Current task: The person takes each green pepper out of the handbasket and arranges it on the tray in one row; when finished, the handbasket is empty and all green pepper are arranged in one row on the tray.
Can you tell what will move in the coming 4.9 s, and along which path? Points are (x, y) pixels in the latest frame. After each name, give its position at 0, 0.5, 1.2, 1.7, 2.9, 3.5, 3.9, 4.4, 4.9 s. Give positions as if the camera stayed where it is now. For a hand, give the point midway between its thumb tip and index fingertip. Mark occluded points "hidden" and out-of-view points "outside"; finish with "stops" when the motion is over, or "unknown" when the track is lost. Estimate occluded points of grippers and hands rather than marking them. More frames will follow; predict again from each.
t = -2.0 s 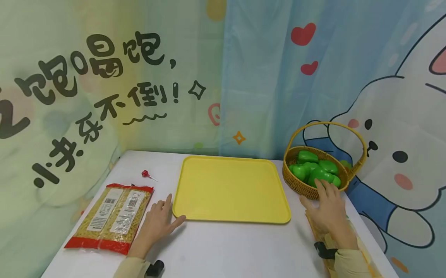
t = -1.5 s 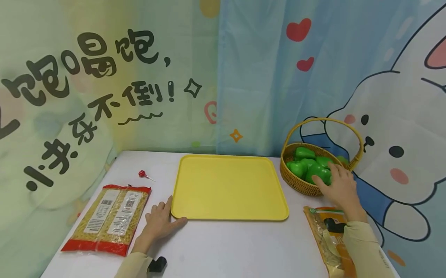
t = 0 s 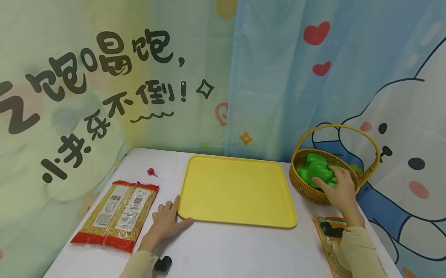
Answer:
green bell pepper: (320, 173) (268, 183) (230, 180) (198, 177) (189, 178) stops
right hand: (324, 171) (274, 179) (235, 178) (205, 175) (255, 165) (315, 166) (310, 168) (315, 167) (319, 166)

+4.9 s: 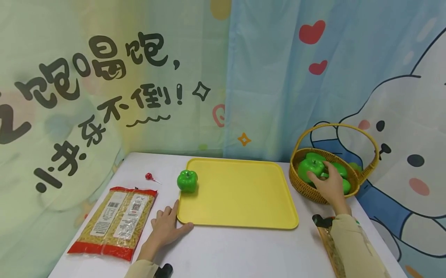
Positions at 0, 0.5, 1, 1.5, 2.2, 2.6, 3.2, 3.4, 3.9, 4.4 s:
green bell pepper: (310, 170) (291, 172) (255, 183) (234, 184) (211, 182) (207, 182) stops
right hand: (319, 165) (299, 167) (262, 179) (243, 179) (219, 177) (215, 178) (232, 175) (252, 171) (317, 167) (342, 176)

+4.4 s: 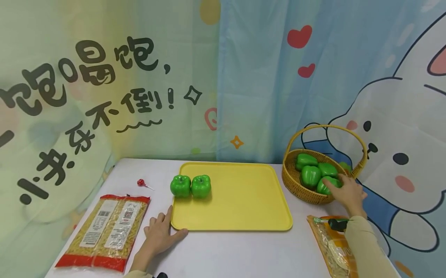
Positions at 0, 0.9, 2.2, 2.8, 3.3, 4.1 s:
green bell pepper: (328, 185) (328, 185) (300, 176) (264, 181) (247, 186) (228, 187)
right hand: (333, 176) (333, 179) (306, 169) (269, 176) (253, 180) (233, 182)

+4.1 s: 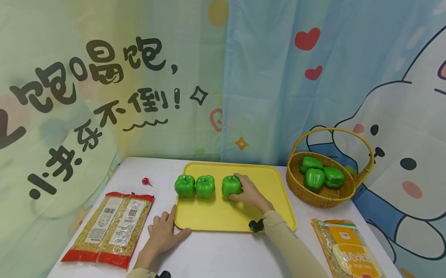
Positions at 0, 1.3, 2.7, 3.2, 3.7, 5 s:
right hand: (237, 183) (230, 184) (296, 167) (323, 163) (324, 165) (318, 168)

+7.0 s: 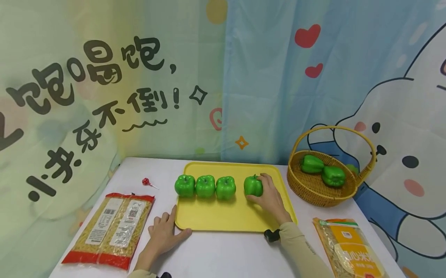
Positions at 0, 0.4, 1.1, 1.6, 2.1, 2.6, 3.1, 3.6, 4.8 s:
green bell pepper: (254, 187) (252, 189) (246, 189) stops
right hand: (256, 184) (255, 186) (250, 187) (248, 186) (248, 185) (248, 185) (250, 184) (285, 174) (334, 164)

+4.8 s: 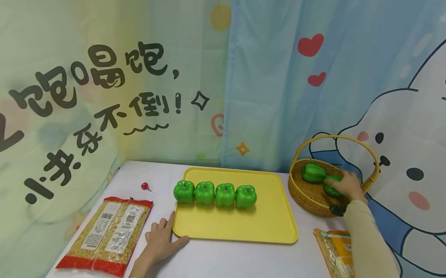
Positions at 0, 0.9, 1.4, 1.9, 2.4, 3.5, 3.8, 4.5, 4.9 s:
green bell pepper: (333, 185) (333, 186) (331, 189) (331, 191) (328, 182) (279, 192) (273, 197) (271, 197) (268, 196)
right hand: (336, 173) (333, 183) (334, 186) (333, 184) (331, 174) (284, 182) (280, 186) (276, 194) (273, 191)

